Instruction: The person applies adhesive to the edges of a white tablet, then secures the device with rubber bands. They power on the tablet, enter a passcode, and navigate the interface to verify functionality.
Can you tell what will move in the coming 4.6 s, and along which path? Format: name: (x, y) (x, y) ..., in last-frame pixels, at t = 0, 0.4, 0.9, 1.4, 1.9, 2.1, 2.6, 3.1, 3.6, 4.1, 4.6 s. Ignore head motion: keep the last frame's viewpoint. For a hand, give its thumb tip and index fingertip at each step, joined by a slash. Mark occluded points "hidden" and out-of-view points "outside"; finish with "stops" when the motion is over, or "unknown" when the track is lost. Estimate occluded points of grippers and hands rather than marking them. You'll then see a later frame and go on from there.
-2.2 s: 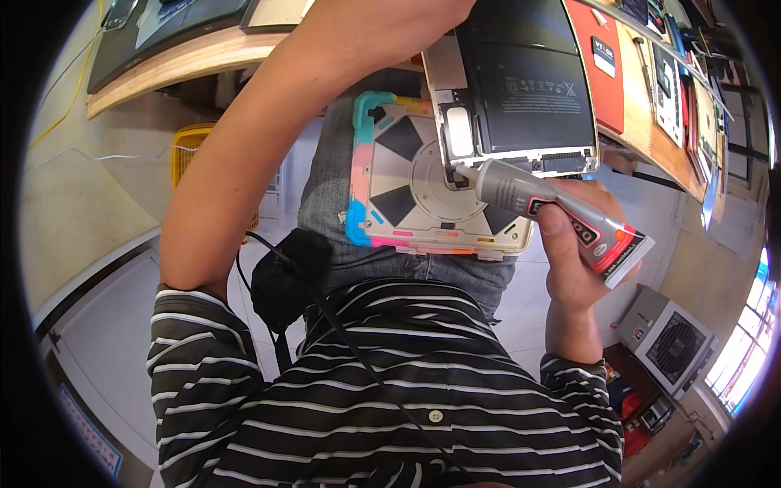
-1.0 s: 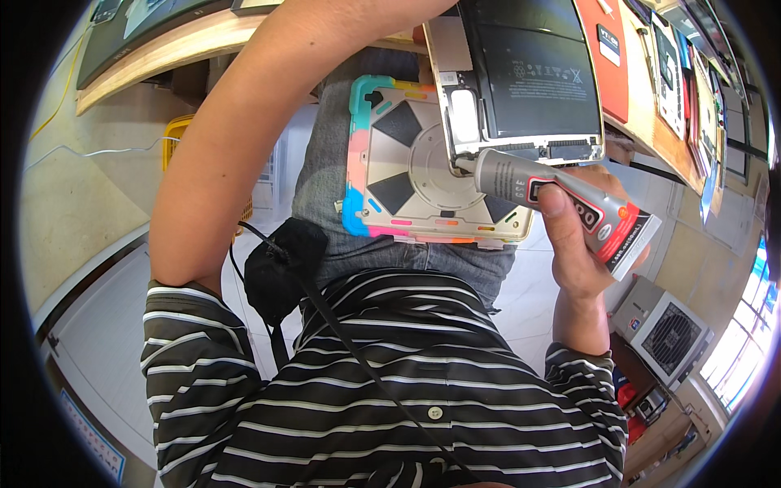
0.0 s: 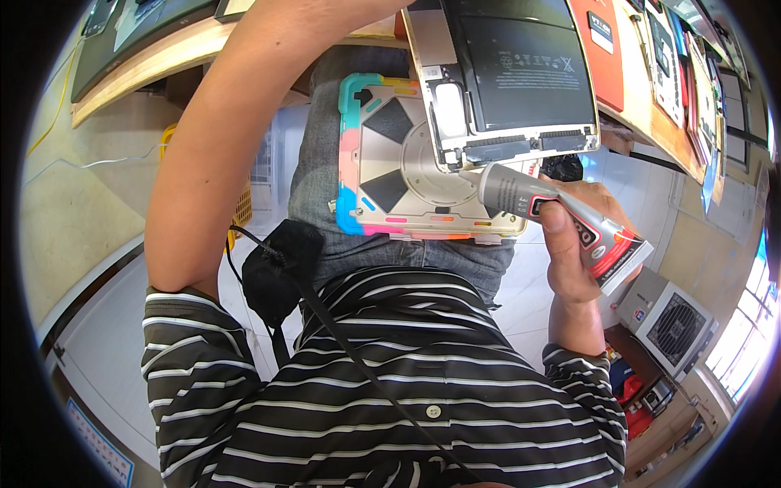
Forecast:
B-7000 glue tube: (560, 216) (568, 213) (573, 213) (595, 209) (609, 206) (610, 205) (616, 205) (626, 201) (637, 188) (649, 180) (653, 175)
white tablet: (505, 67) (506, 65) (510, 69) (509, 66) (507, 70) (509, 70) (508, 63) (502, 64) (496, 62) (490, 60) (485, 60)
right hand: (533, 200)/(550, 192) (549, 197)/(561, 189) (555, 197)/(568, 192) (581, 192)/(589, 188) (595, 189)/(604, 184) (599, 191)/(606, 184) (606, 191)/(610, 188) (617, 187)/(619, 183) (630, 171)/(632, 170) (641, 168)/(643, 162) (647, 162)/(648, 157)

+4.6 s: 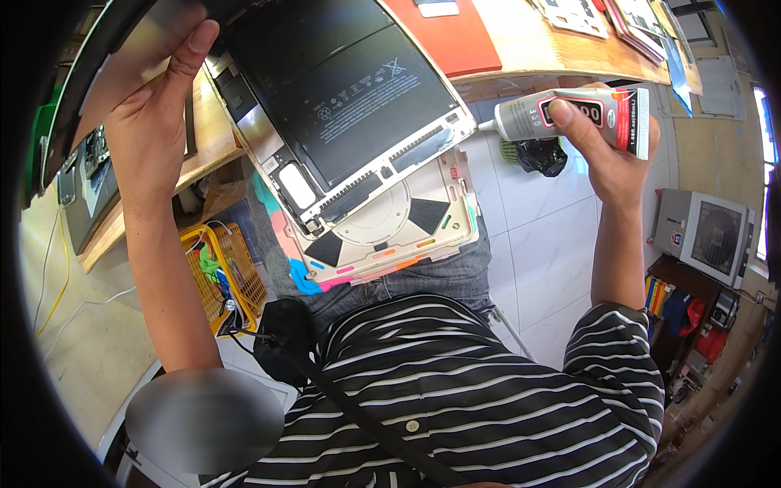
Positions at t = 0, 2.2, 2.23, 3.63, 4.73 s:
B-7000 glue tube: (570, 116) outside outside (523, 48) (569, 127)
white tablet: (339, 104) (317, 95) (318, 96) (326, 92) (329, 95)
left hand: (188, 50)/(180, 27) (205, 34)/(201, 6) (204, 34)/(200, 5) (186, 37)/(187, 5) (184, 33)/(184, 5)
right hand: (551, 107)/(558, 98) outside outside (509, 47)/(508, 38) (556, 126)/(555, 109)

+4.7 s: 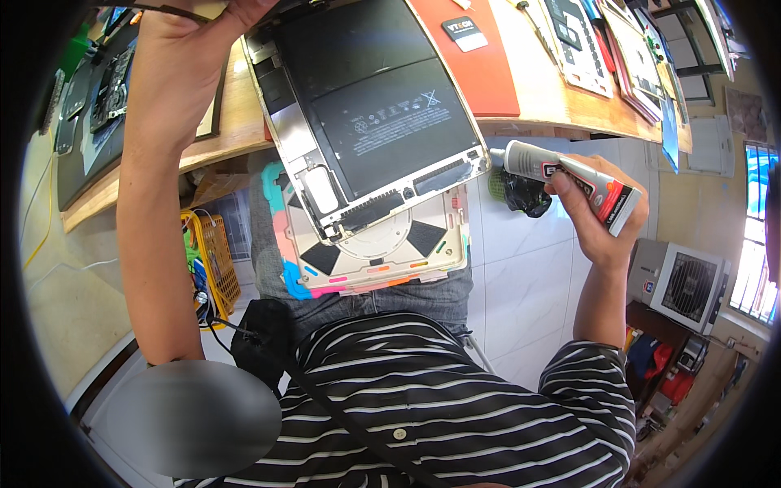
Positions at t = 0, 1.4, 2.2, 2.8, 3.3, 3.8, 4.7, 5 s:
B-7000 glue tube: (570, 177) (296, 15) (316, 55) (331, 99) (367, 153) (391, 203) (452, 217) (636, 91)
white tablet: (366, 110) (311, 125) (321, 128) (328, 130) (343, 101) (352, 108) (347, 101) (354, 94)
left hand: (243, 7)/outside outside outside outside outside outside outside outside
right hand: (559, 175)/(561, 160) (298, 25)/(304, 11) (321, 62)/(323, 42) (348, 110)/(331, 87) (381, 159)/(357, 136) (400, 203)/(374, 180) (466, 232)/(451, 196) (644, 55)/(609, 67)

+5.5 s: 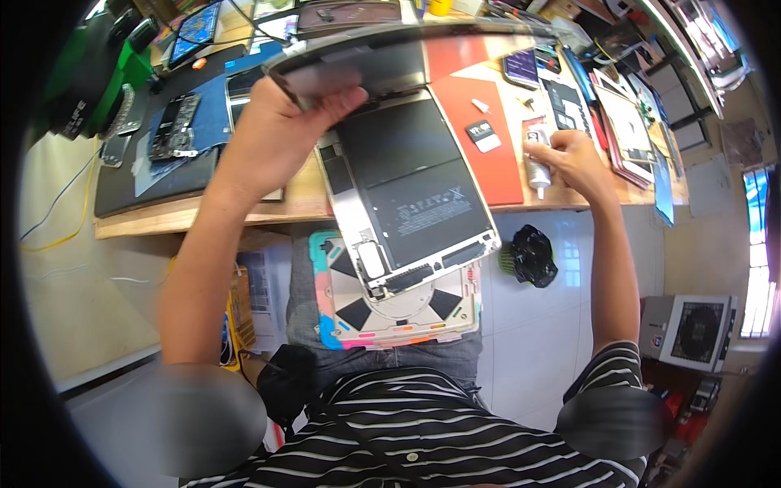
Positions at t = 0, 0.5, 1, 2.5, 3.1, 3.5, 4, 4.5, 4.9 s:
white tablet: (405, 183) (399, 177) (387, 187) (381, 181) (370, 208) (403, 202) (424, 194) (437, 201) (437, 201)
left hand: (356, 104)/(361, 83) (368, 181)/(394, 141) (375, 186)/(402, 159) (306, 223)/(350, 163) (374, 210)/(381, 139) (412, 208)/(420, 143) (417, 214)/(422, 143) (468, 114)/(470, 101) (471, 104)/(464, 101)
right hand: (531, 144)/(551, 159) (539, 252)/(548, 174) (507, 255)/(521, 213) (485, 267)/(499, 231) (532, 233)/(524, 254) (501, 232)/(467, 251) (438, 257)/(420, 263) (566, 175)/(573, 187) (533, 157)/(538, 149)

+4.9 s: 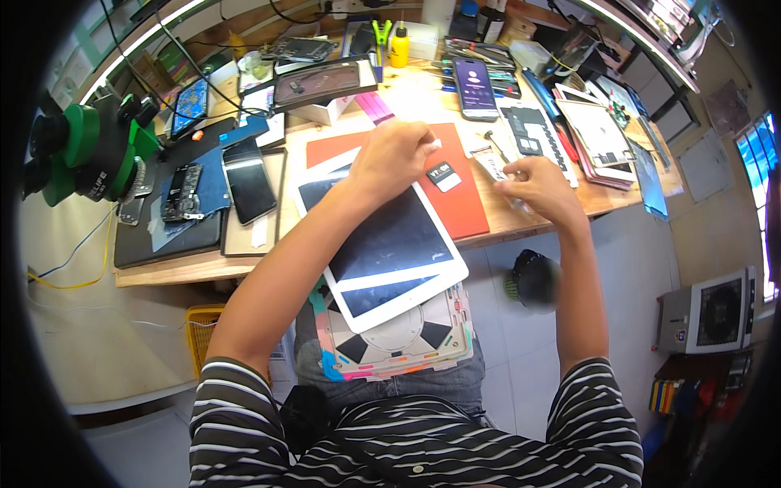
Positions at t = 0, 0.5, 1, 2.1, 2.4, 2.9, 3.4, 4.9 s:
B-7000 glue tube: (500, 173) (463, 203) (471, 208) (468, 219) (466, 219) (468, 219) (471, 217) (491, 229)
small white glue cap with pin: (436, 144) (390, 219) (388, 243) (368, 226) (367, 225) (368, 223) (362, 220) (362, 232)
left hand: (429, 148)/(424, 146) (380, 217)/(387, 217) (382, 236)/(387, 235) (356, 215)/(360, 220) (355, 214)/(360, 220) (355, 214)/(360, 219) (351, 213)/(357, 218) (353, 197)/(358, 239)
right hand: (498, 184)/(506, 175) (480, 192)/(447, 181) (487, 169)/(462, 180) (484, 197)/(458, 182) (482, 198)/(458, 181) (482, 198)/(459, 183) (481, 195)/(460, 180) (465, 227)/(478, 180)

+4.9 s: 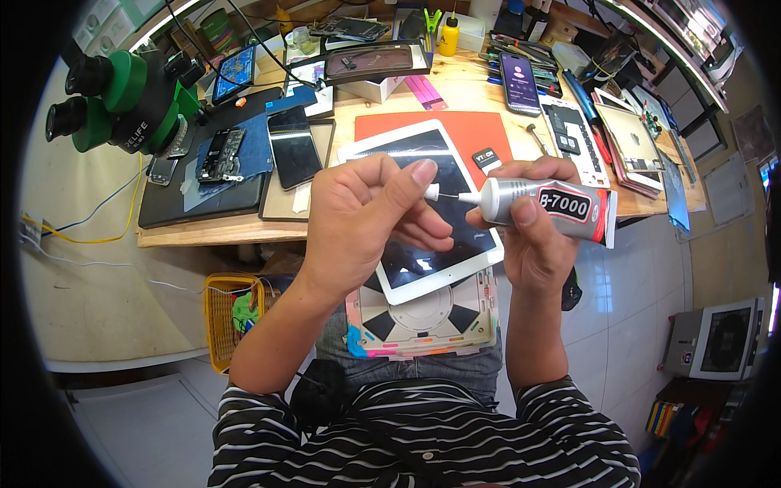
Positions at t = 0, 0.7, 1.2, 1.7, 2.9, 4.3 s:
B-7000 glue tube: (545, 205) (549, 205) (513, 190) hidden hidden hidden
small white glue cap with pin: (432, 193) (471, 210) (363, 213) hidden hidden hidden
left hand: (421, 162)/(418, 204) (460, 224)/(457, 198) (341, 243)/(347, 205) unknown
right hand: (522, 201)/(532, 162) (513, 215)/(530, 172) (403, 267)/(427, 138) (539, 53)/(518, 31) unknown

